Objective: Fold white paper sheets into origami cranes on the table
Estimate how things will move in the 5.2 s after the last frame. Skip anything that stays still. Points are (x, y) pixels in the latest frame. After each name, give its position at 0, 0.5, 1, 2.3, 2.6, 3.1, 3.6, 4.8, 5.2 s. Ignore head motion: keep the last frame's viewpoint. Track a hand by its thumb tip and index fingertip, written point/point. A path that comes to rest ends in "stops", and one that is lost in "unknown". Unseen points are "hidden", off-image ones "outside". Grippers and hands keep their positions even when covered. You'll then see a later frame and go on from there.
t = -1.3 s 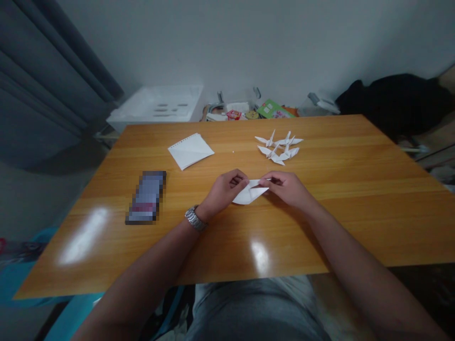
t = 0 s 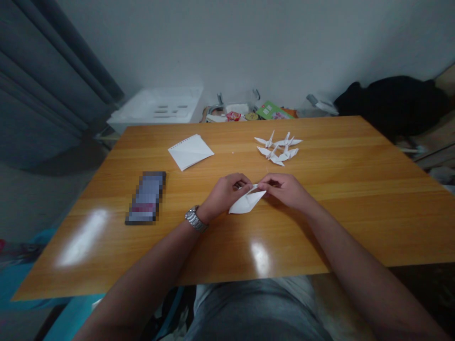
partly folded white origami paper: (247, 200) (246, 200) (248, 200) (250, 194) stops
right hand: (259, 186)/(259, 190) (259, 184)/(257, 191) (258, 187)/(257, 191) (260, 182)/(264, 191) (261, 182)/(262, 188) (261, 180)/(263, 187) (261, 180)/(263, 188) (267, 174)/(267, 181) (262, 179)/(261, 182)

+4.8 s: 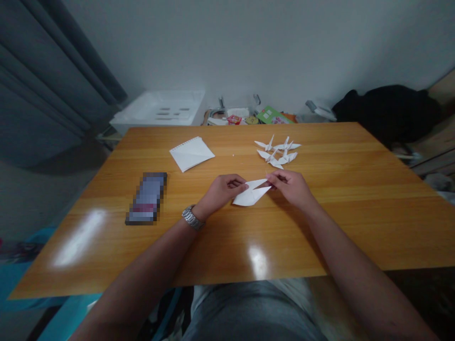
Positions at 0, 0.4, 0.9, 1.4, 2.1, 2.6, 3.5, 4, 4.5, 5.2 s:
partly folded white origami paper: (251, 193) (249, 196) (252, 197) (253, 191) (259, 194) stops
right hand: (266, 177)/(266, 184) (262, 181)/(260, 184) (255, 188)/(258, 192) (259, 186)/(262, 190) (257, 187)/(257, 190) stops

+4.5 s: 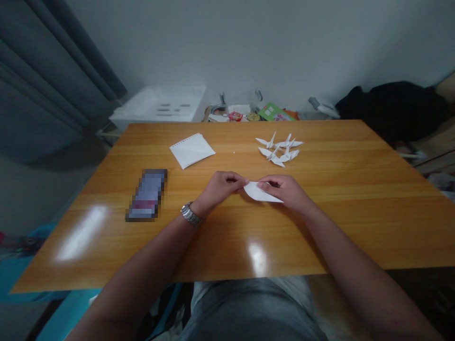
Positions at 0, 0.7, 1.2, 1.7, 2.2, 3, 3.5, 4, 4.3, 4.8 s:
left hand: (249, 182)/(246, 186) (249, 181)/(247, 181) (247, 182)/(246, 184) (251, 185)/(249, 187) (252, 186)/(251, 187) (250, 183)/(248, 185) (240, 168)/(242, 175) (245, 178)/(243, 180) (244, 178)/(243, 182) (251, 185)/(250, 186)

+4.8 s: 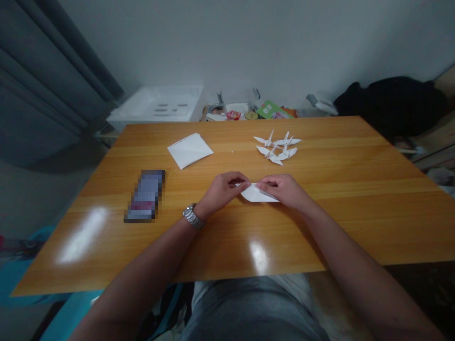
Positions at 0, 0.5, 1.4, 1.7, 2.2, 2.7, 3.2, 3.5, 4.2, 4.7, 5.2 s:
partly folded white origami paper: (255, 193) (254, 189) (250, 188) (249, 182) (251, 180) (253, 185) (250, 192) stops
left hand: (249, 184)/(249, 185) (246, 181)/(246, 181) (247, 182)/(243, 184) (243, 178)/(238, 181) (249, 183)/(243, 186) (250, 181)/(245, 171) (249, 187)/(247, 186) (247, 189)/(248, 188) (250, 188)/(250, 189) (248, 187)/(249, 187) (251, 188)/(250, 185)
right hand: (256, 186)/(255, 190) (259, 183)/(258, 189) (263, 174)/(260, 180) (261, 175)/(258, 181) (256, 182)/(252, 175) (257, 181)/(252, 177) (252, 187)/(251, 186) (253, 187)/(249, 187) (254, 187)/(253, 188) (254, 186)/(252, 183) (255, 187)/(249, 182)

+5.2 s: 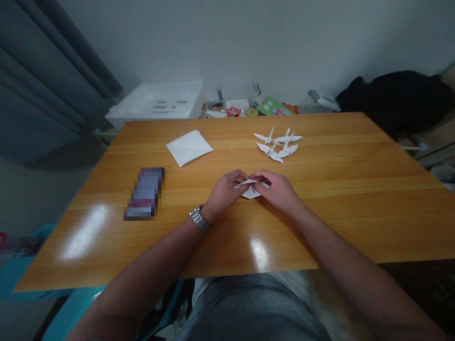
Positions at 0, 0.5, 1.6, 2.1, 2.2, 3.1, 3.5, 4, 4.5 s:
partly folded white origami paper: (251, 189) (248, 184) (250, 180) (251, 179) (251, 179) (249, 179) (250, 180) (248, 187) (249, 187)
left hand: (251, 185)/(250, 183) (247, 183)/(246, 178) (246, 175)/(247, 171) (250, 176)/(248, 175) (249, 175)/(248, 176) (251, 177)/(245, 174) (252, 177)/(246, 176) (255, 180)/(250, 180) (255, 180)/(250, 181)
right hand: (255, 184)/(249, 180) (254, 183)/(249, 177) (253, 183)/(252, 174) (255, 182)/(251, 173) (255, 182)/(252, 174) (259, 176)/(259, 171) (260, 173)/(259, 167) (258, 174)/(258, 175) (261, 170)/(259, 175)

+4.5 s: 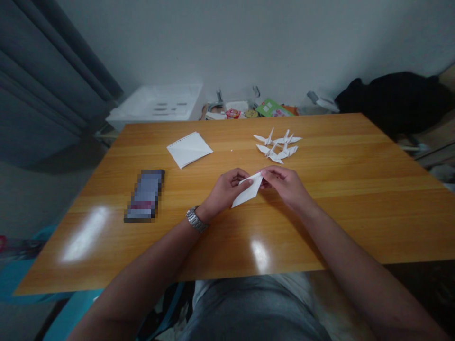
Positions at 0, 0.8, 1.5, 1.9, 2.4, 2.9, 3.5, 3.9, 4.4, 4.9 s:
partly folded white origami paper: (249, 189) (248, 184) (249, 185) (249, 193) (248, 194) (247, 194) (246, 195) (245, 195) (244, 196) (245, 200)
right hand: (261, 172)/(259, 176) (260, 174)/(259, 175) (262, 172)/(262, 176) (257, 176)/(258, 179) (258, 177)/(256, 185) (257, 178)/(257, 181) (262, 171)/(257, 184) (257, 178)/(258, 181) (256, 178)/(255, 181) (254, 185)/(255, 186)

